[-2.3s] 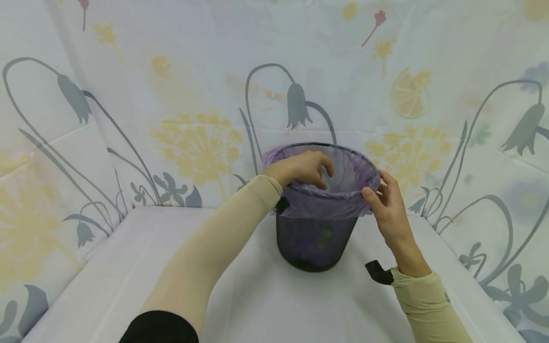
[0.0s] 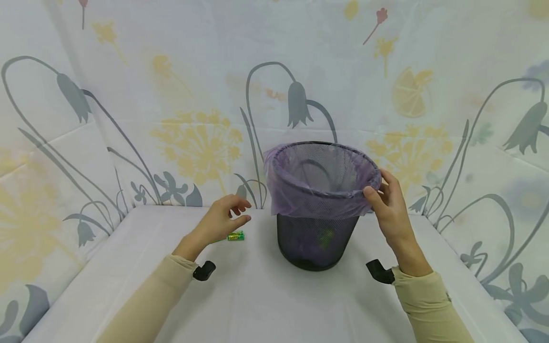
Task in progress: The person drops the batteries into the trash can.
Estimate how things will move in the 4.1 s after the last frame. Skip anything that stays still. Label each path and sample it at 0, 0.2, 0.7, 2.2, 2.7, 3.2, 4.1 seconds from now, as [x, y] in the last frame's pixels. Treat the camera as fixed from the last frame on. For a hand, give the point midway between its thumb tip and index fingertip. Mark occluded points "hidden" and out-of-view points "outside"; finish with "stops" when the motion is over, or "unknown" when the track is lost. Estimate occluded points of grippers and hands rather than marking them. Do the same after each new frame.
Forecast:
green and gold battery: [236, 238] [236, 238] [236, 238] [236, 238] [236, 241] [243, 236] [248, 240]
left hand: [253, 213] [250, 222] [246, 231] [243, 242] [245, 245] [249, 241] [253, 242]

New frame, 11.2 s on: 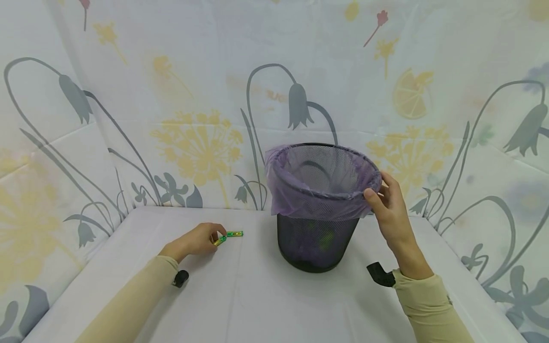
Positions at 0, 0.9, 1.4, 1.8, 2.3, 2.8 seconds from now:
green and gold battery: [220, 241] [220, 239] [239, 212] [251, 179] [289, 157] [319, 159]
left hand: [224, 241] [226, 240] [244, 213] [256, 182] [293, 160] [321, 161]

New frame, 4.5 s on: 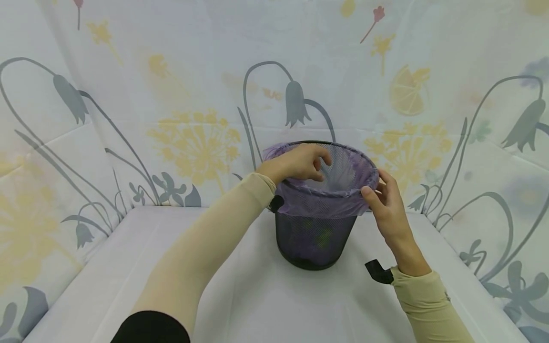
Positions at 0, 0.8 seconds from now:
left hand: [329, 173] [316, 168]

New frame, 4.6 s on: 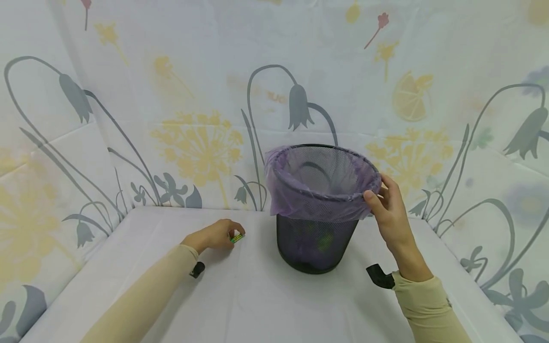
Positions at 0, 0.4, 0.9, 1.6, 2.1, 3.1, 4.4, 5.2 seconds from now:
green and gold battery: [237, 237] [236, 237] [235, 232] [234, 204] [250, 165] [325, 167] hidden hidden
left hand: [241, 240] [241, 240] [240, 233] [240, 205] [256, 167] [330, 171] [330, 177] [332, 163]
right hand: [372, 182] [372, 183] [372, 183] [372, 183] [372, 183] [373, 182] [372, 182] [383, 183]

